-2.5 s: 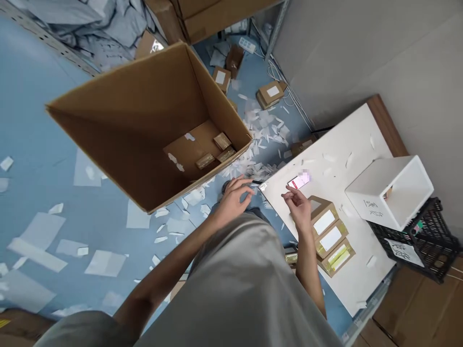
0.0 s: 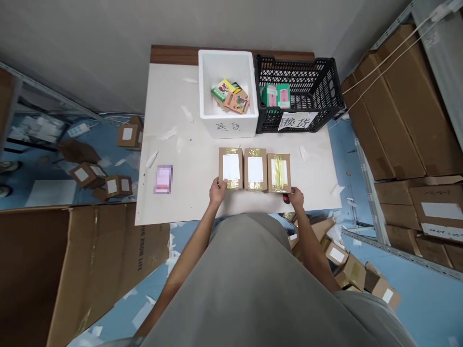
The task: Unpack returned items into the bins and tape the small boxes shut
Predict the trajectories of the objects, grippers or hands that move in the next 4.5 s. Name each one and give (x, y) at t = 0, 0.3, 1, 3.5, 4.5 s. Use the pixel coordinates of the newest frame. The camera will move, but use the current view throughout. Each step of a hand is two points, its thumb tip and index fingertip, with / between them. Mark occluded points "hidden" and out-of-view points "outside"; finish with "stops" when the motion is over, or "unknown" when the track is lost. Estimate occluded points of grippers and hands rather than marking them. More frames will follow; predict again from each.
small taped cardboard box with white labels: (231, 168) (229, 169) (236, 157) (203, 192) (212, 196)
small taped cardboard box with white labels: (255, 169) (255, 170) (257, 153) stops
small cardboard box with yellow tape over its label: (279, 173) (280, 165) (280, 148) stops
left hand: (226, 179)/(223, 178) (227, 181)/(224, 180) (232, 172)/(227, 166) (173, 199)/(177, 192) (182, 200)/(187, 201)

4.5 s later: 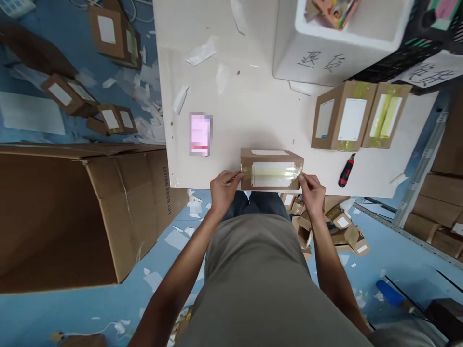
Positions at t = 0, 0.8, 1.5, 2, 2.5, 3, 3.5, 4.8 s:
small taped cardboard box with white labels: (271, 170) (277, 172) (277, 167) (286, 167) (314, 177) (277, 168) (258, 167) (284, 165)
left hand: (242, 173)/(243, 172) (249, 185)/(246, 172) (259, 171)/(253, 169) (268, 173)/(266, 168) (316, 191)/(315, 182) (261, 175)/(257, 174) (234, 174)/(229, 172) (260, 176)/(255, 176)
right hand: (300, 176)/(297, 174) (307, 178)/(303, 170) (299, 164)/(295, 169) (305, 164)/(303, 167) unknown

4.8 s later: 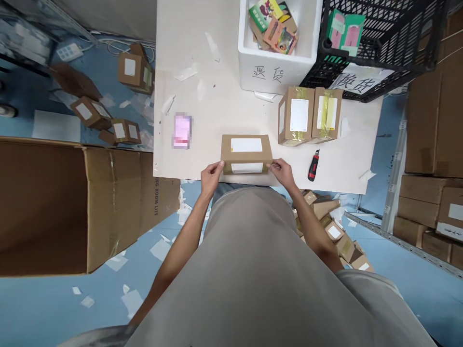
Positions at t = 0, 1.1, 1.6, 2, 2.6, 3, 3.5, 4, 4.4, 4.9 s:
small taped cardboard box with white labels: (247, 154) (259, 155) (232, 154) (231, 153) (241, 154) stops
small taped cardboard box with white labels: (296, 116) (296, 116) (296, 116) (296, 116) (296, 116) (296, 115) (308, 111) stops
small cardboard box with yellow tape over its label: (327, 114) (327, 114) (327, 114) (327, 114) (328, 111) (326, 113) (340, 109) stops
red and black utility knife: (313, 166) (313, 166) (313, 166) (313, 166) (313, 166) (313, 166) (313, 166) (305, 167) (285, 165) (224, 154)
left hand: (224, 162)/(223, 165) (248, 156)/(244, 154) (204, 150)/(205, 152) (202, 152)/(202, 155) (266, 134)/(260, 118) (283, 136)/(286, 128) (282, 132)/(279, 121) (216, 156)/(214, 150) (217, 159)/(220, 152) (220, 160)/(224, 153)
right hand: (265, 164)/(267, 164) (283, 152)/(282, 163) (243, 155)/(244, 157) (245, 162)/(242, 153) (319, 132)/(330, 126) (326, 126)/(328, 126) (320, 141)/(340, 141) (304, 168)/(311, 164) (287, 160)/(286, 158) (230, 159)/(232, 154)

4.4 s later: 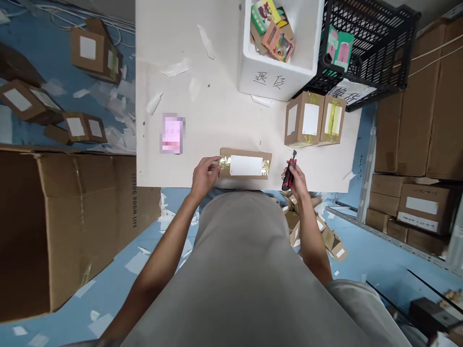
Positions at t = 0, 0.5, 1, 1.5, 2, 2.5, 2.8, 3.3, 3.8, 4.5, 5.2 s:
small taped cardboard box with white labels: (245, 164) (242, 162) (242, 163) (244, 163) (251, 164) (256, 166) (258, 165) (258, 165) (257, 165) (260, 162) (268, 162)
red and black utility knife: (289, 173) (231, 163) (228, 161) (227, 160) (273, 168) (288, 170) (297, 173) (296, 174) (283, 173) (297, 161) (297, 155)
left hand: (219, 167)/(221, 159) (222, 167)/(225, 159) (222, 167)/(226, 159) (222, 166)/(225, 158) (225, 165)/(228, 158) (257, 160)/(251, 144) (257, 158)/(249, 142) (256, 159)/(249, 143) (251, 158)/(245, 142) (235, 155)/(229, 146) (261, 156)/(257, 154)
right hand: (289, 166)/(286, 164) (236, 167)/(235, 161) (234, 168)/(235, 161) (239, 165)/(233, 160) (270, 169)/(267, 169) (280, 170)/(275, 169) (292, 175)/(283, 172) (295, 178)/(283, 172) (276, 173)/(272, 172) (288, 158)/(280, 154) (291, 158)/(292, 144)

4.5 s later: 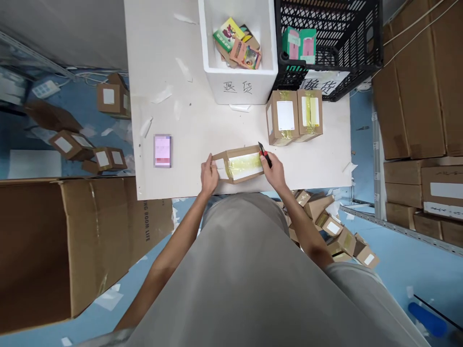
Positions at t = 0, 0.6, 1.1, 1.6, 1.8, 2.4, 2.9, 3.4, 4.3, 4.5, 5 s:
small taped cardboard box with white labels: (239, 164) (244, 163) (247, 161) (248, 161) (247, 162) (247, 164) (235, 167) (231, 166) (232, 167) (230, 166) (216, 172)
red and black utility knife: (266, 157) (267, 151) (243, 175) (237, 174) (242, 182) (274, 165) (261, 166) (256, 170) (257, 170) (256, 173) (260, 162)
left hand: (215, 161)/(212, 154) (236, 158)/(234, 157) (235, 159)/(235, 157) (235, 160)/(235, 158) (233, 158)/(234, 157) (232, 159)/(233, 158) (238, 166)/(243, 160) (244, 165)/(249, 160) (244, 164)/(249, 158) (243, 164)/(248, 159) (209, 179)/(211, 169)
right hand: (262, 156)/(258, 154) (265, 156)/(266, 142) (239, 178)/(242, 168) (236, 175)/(239, 173) (242, 184)/(244, 181) (270, 158)/(271, 161) (258, 168)/(258, 166) (255, 171)/(255, 163) (258, 176)/(260, 167) (258, 178)/(259, 170) (256, 159)/(254, 159)

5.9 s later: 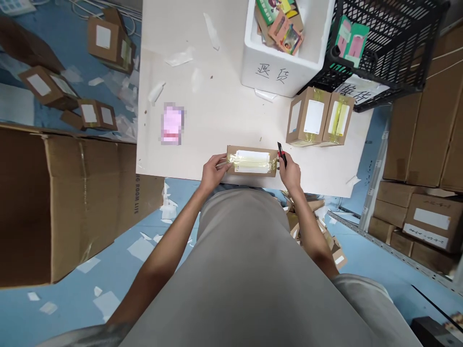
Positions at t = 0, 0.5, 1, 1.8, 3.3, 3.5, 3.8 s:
small taped cardboard box with white labels: (252, 161) (251, 161) (251, 161) (254, 164) (258, 164) (255, 161) (239, 160)
red and black utility knife: (283, 157) (245, 165) (242, 161) (264, 164) (284, 171) (285, 167) (272, 165)
right hand: (281, 158)/(280, 154) (243, 166)/(244, 162) (247, 163)/(239, 158) (262, 164)/(257, 163) (281, 170)/(275, 170) (284, 170)/(276, 165) (269, 167)/(261, 162)

